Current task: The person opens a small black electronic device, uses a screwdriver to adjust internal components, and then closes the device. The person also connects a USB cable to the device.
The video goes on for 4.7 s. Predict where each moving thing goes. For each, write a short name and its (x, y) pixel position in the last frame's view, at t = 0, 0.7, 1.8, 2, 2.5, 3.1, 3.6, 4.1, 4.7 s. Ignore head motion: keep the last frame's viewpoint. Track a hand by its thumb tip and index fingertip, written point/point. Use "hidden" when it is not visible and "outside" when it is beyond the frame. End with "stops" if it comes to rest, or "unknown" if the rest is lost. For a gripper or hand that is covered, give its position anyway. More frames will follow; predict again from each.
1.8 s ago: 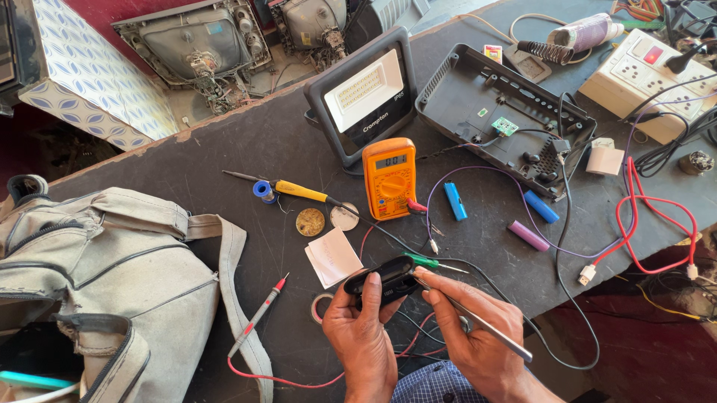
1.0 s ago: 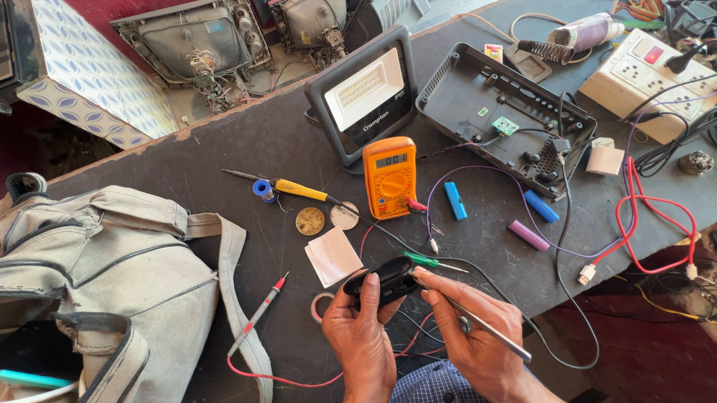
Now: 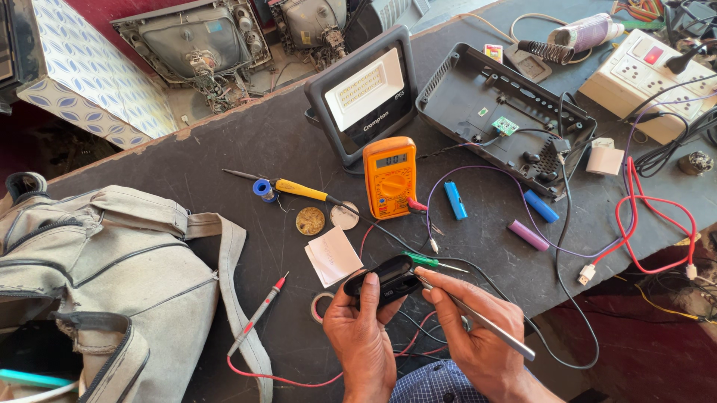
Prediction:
small black earbud charging case: (385, 281) (385, 281) (402, 289) (402, 290) (401, 293) (420, 320) (430, 340) (431, 344) (432, 348)
silver metal tweezers: (478, 318) (477, 318) (481, 287) (482, 288) (481, 292) (506, 299) (471, 284) (458, 291) (453, 298)
left hand: (369, 277)/(377, 273) (369, 277)/(376, 274) (412, 293)/(401, 277) (413, 293)/(401, 276) (412, 290)/(393, 271) (426, 320)/(409, 287) (435, 344)/(423, 298) (435, 350)/(428, 302) (433, 352)/(429, 309)
right hand: (435, 292)/(427, 269) (434, 293)/(426, 270) (434, 276)/(429, 261) (435, 279)/(431, 261) (434, 285)/(429, 271) (469, 282)/(451, 249) (445, 302)/(435, 282) (439, 309)/(427, 277) (435, 317)/(421, 309)

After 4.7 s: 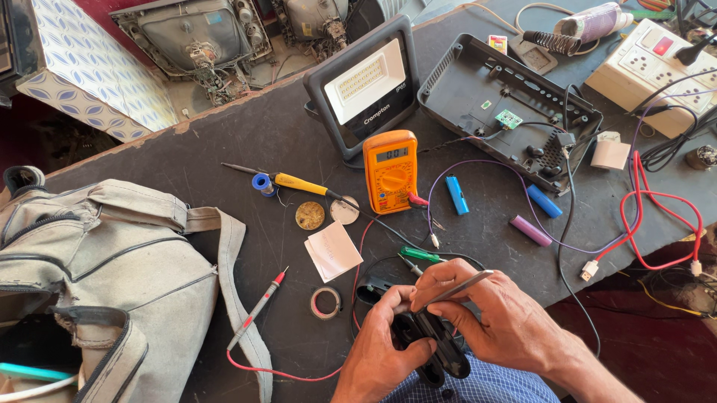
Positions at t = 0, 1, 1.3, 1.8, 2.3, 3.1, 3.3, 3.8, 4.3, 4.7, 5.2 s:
silver metal tweezers: (453, 291) (456, 291) (459, 290) (463, 289) (465, 289) stops
left hand: (432, 346)/(428, 303) (440, 348)/(432, 307) (442, 349)/(433, 306) (442, 347)/(434, 310) (441, 346)/(434, 314) (442, 348)/(435, 314) (442, 347)/(435, 315) (443, 348)/(436, 316) (444, 350)/(437, 317) (444, 346)/(438, 315) (449, 341)/(433, 319)
right hand: (434, 310)/(420, 303) (438, 309)/(431, 288) (443, 311)/(431, 307) (445, 307)/(433, 304) (447, 308)/(434, 304) (445, 309)/(436, 308) (447, 311)/(436, 309) (444, 311)/(446, 304) stops

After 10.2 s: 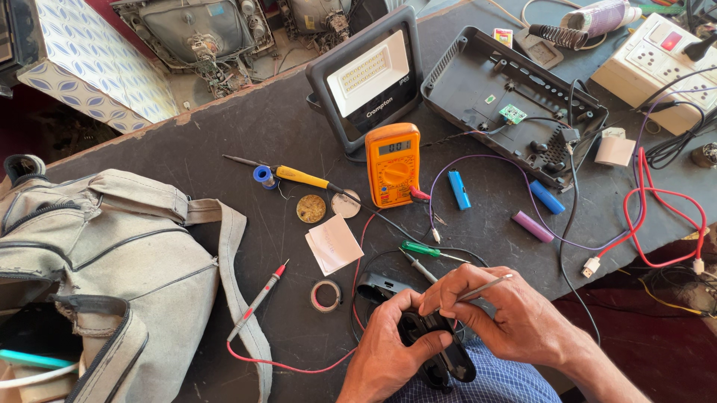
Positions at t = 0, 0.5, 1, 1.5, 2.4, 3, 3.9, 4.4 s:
silver metal tweezers: (472, 293) (470, 296) (469, 296) (472, 304) (476, 315) (484, 311) (483, 307) (482, 305)
right hand: (446, 311)/(452, 307) (446, 313)/(452, 310) (446, 314)/(452, 311) (444, 315)/(454, 312) (447, 321)/(460, 319) stops

